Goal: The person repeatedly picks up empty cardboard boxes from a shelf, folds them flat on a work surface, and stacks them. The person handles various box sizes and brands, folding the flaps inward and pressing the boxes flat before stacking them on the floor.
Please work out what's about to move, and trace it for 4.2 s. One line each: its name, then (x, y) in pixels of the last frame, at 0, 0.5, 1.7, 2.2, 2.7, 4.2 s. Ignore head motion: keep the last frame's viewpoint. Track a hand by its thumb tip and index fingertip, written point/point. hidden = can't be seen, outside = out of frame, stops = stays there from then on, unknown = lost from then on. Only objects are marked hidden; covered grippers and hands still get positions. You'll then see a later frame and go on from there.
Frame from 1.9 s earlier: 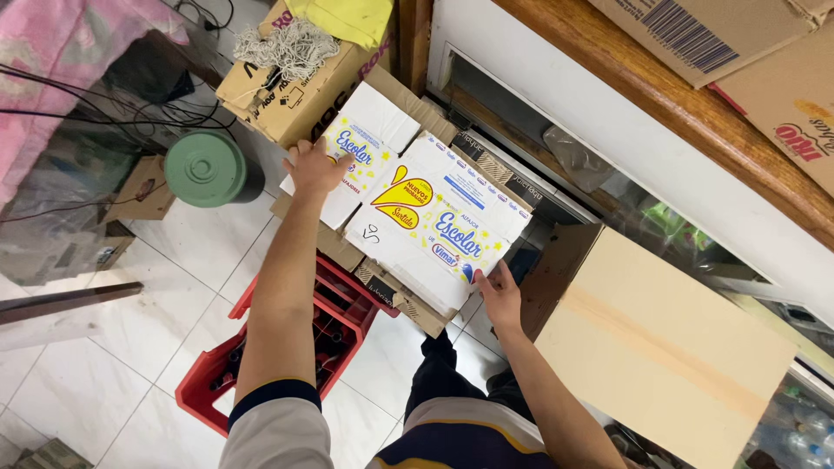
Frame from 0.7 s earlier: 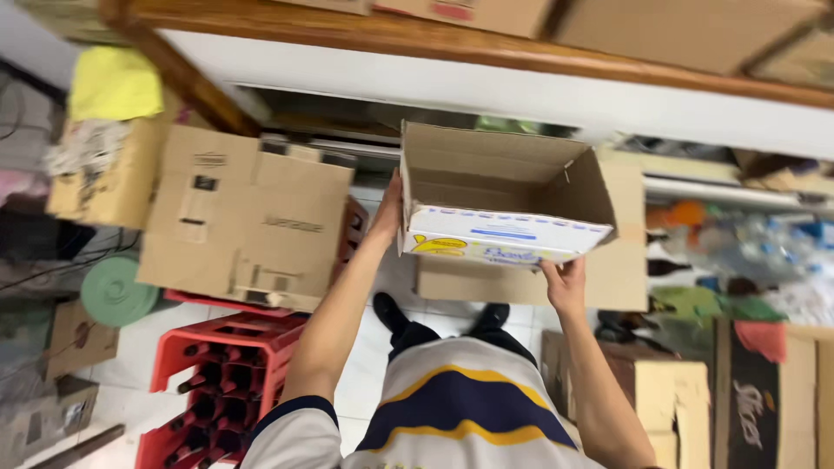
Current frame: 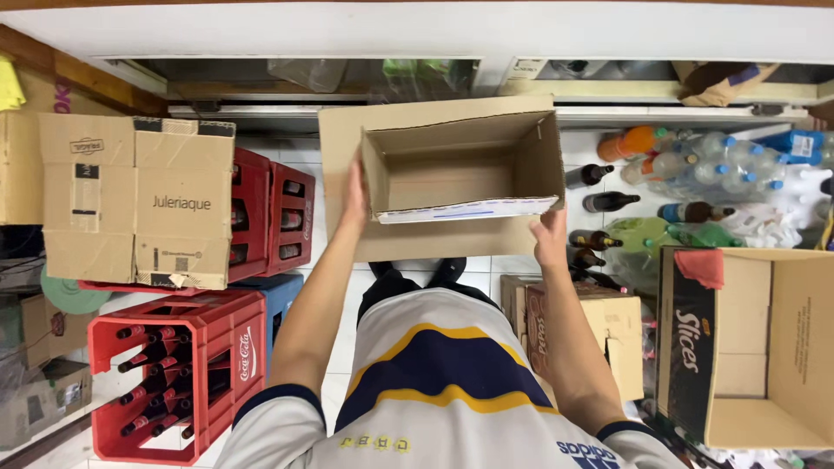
white Escolar cardboard box: (463, 169) (466, 172) (462, 169) (453, 179) (468, 186) (459, 169)
left hand: (350, 153)/(356, 143) (431, 206)/(425, 154) (373, 192)/(379, 161) (374, 215)/(374, 197) (435, 189)/(430, 167) (382, 217)/(371, 178)
right hand: (526, 216)/(556, 181) (572, 189)/(570, 165) (464, 213)/(458, 180) (449, 234)/(449, 194) (449, 244)/(448, 202) (529, 208)/(529, 170)

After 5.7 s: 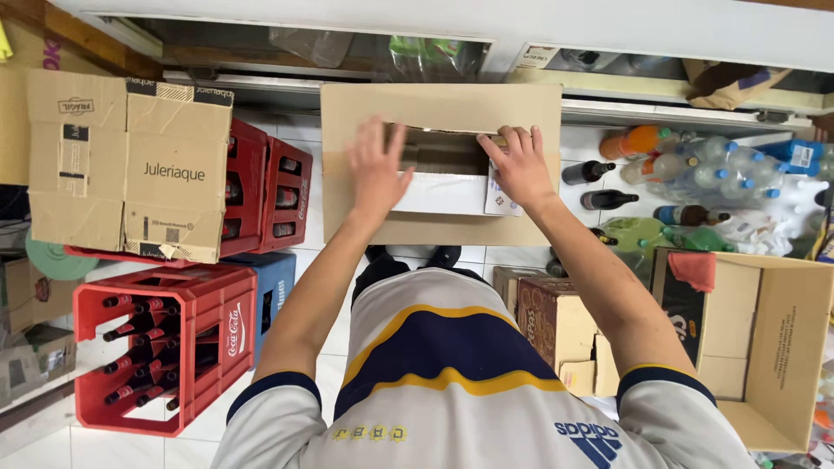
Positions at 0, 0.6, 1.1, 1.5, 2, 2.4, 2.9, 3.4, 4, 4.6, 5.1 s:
white Escolar cardboard box: (450, 169) (448, 177) (450, 182) (461, 186) (459, 185) (458, 185) (478, 157) (633, 299) (622, 384) (604, 363) (599, 365)
left hand: (411, 170)/(403, 123) (366, 178)/(376, 155) (378, 191)/(367, 180) (414, 187)/(424, 140) (409, 184)/(412, 158) (408, 200)/(386, 180) (419, 165)/(398, 140) (602, 251)/(620, 211) (627, 352)/(639, 324) (598, 330)/(607, 303) (595, 330)/(603, 300)
right hand: (499, 170)/(482, 136) (429, 220)/(421, 183) (404, 223)/(406, 197) (410, 225)/(415, 196) (408, 219)/(418, 172) (516, 192)/(538, 176) (534, 186)/(552, 176) (639, 369)/(638, 369) (618, 439)/(613, 440) (606, 411)/(603, 420) (604, 414)/(601, 423)

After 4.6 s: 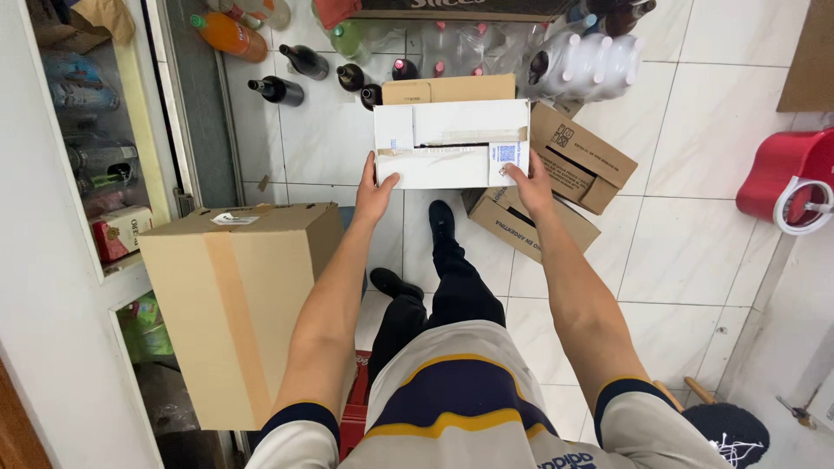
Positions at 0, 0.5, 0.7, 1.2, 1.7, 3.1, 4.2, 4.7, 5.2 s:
white Escolar cardboard box: (451, 143) (454, 148) (454, 150) (432, 163) stops
left hand: (399, 173)/(372, 150) (400, 173)/(370, 152) (396, 177)/(367, 157) (362, 261)/(334, 243) (309, 418)/(294, 414) outside outside outside outside
right hand: (501, 161)/(524, 145) (505, 162)/(528, 146) (518, 162)/(541, 152) (464, 239)/(479, 254) (331, 341)/(349, 336) outside outside (239, 346)/(201, 335) (189, 322)/(162, 307)

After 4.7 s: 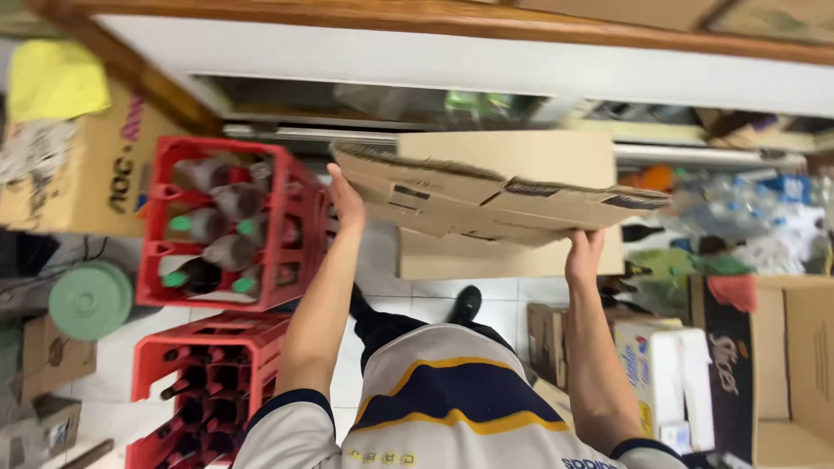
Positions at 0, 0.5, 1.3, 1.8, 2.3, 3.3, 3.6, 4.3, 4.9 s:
brown Juleriaque cardboard box: (489, 195) (523, 195) (558, 195) (576, 188) (540, 182) (544, 195) (537, 190) (544, 195) (540, 200)
left hand: (338, 161)/(362, 164) (402, 166)/(391, 161) (514, 211)/(495, 153) (605, 259)/(580, 225) (516, 201)/(556, 149) (550, 202)/(555, 139) (520, 201)/(513, 164) (532, 240)/(538, 207) (507, 250)/(496, 224)
right hand: (569, 233)/(586, 204) (672, 235)/(662, 205) (695, 234)/(679, 225) (716, 231)/(690, 220) (666, 235)/(662, 208) (579, 233)/(589, 190) (582, 186)/(604, 116) (518, 248)/(520, 206) (528, 254)/(528, 205)

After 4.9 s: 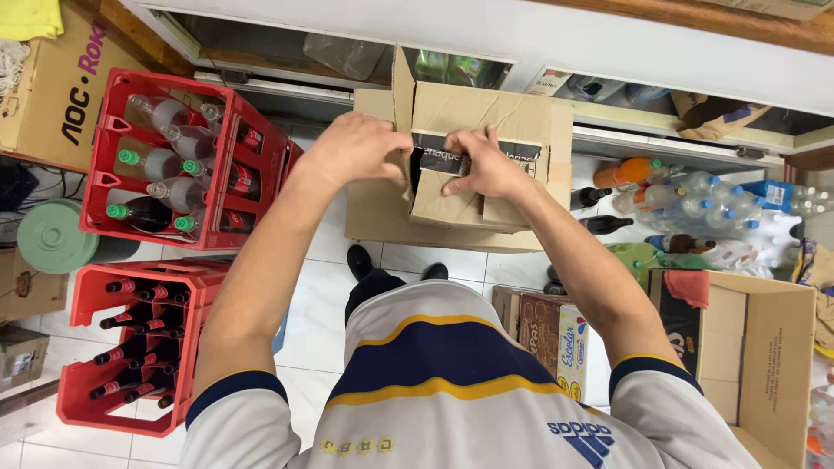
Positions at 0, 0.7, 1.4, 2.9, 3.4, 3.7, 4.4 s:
brown Juleriaque cardboard box: (474, 152) (478, 157) (481, 155) (478, 164) (476, 169) (466, 168) (464, 169)
left hand: (409, 185)/(403, 159) (461, 163)/(472, 130) (422, 119)/(395, 114) (460, 210)/(445, 184) (455, 193)/(412, 190) (450, 193)/(460, 138) (431, 166)/(424, 116)
right hand: (444, 199)/(448, 149) (451, 186)/(454, 168) (542, 137)/(562, 118) (536, 190)/(544, 173) (555, 199)/(555, 183) (519, 199)/(523, 181) (486, 162)/(486, 110)

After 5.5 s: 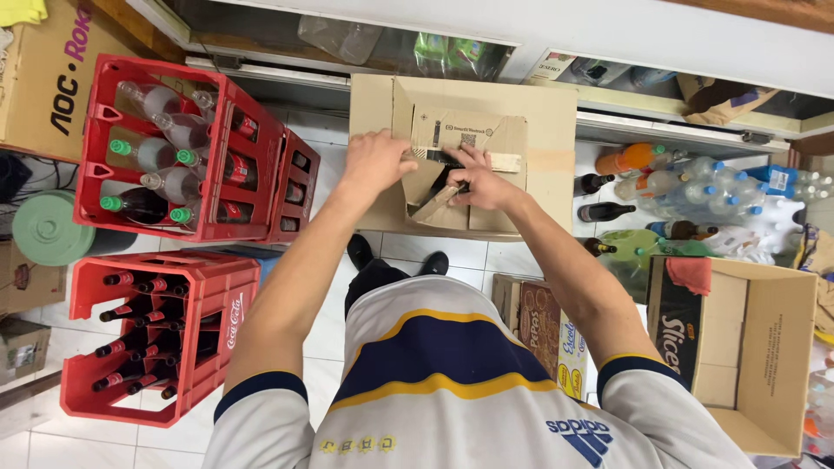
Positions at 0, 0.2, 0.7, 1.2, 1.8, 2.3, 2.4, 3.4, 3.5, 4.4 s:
brown Juleriaque cardboard box: (460, 162) (464, 162) (468, 170) (467, 173) (464, 175) (466, 175) (465, 175) (464, 180) (461, 181) (517, 317)
left hand: (418, 167)/(405, 157) (440, 174)/(434, 145) (451, 183)/(469, 130) (455, 186)/(447, 176) (428, 180)/(421, 170) (422, 172)/(406, 152) (431, 175)/(398, 152) (429, 174)/(406, 176) (429, 174)/(408, 175) (505, 270)/(502, 260)
right hand: (449, 204)/(454, 189) (448, 205)/(452, 190) (449, 202)/(453, 187) (445, 195)/(454, 156) (447, 197)/(452, 172) (483, 180)/(488, 165) (517, 176)/(531, 160) (515, 195)/(512, 201) (510, 205)/(504, 207) (506, 373)/(496, 361)

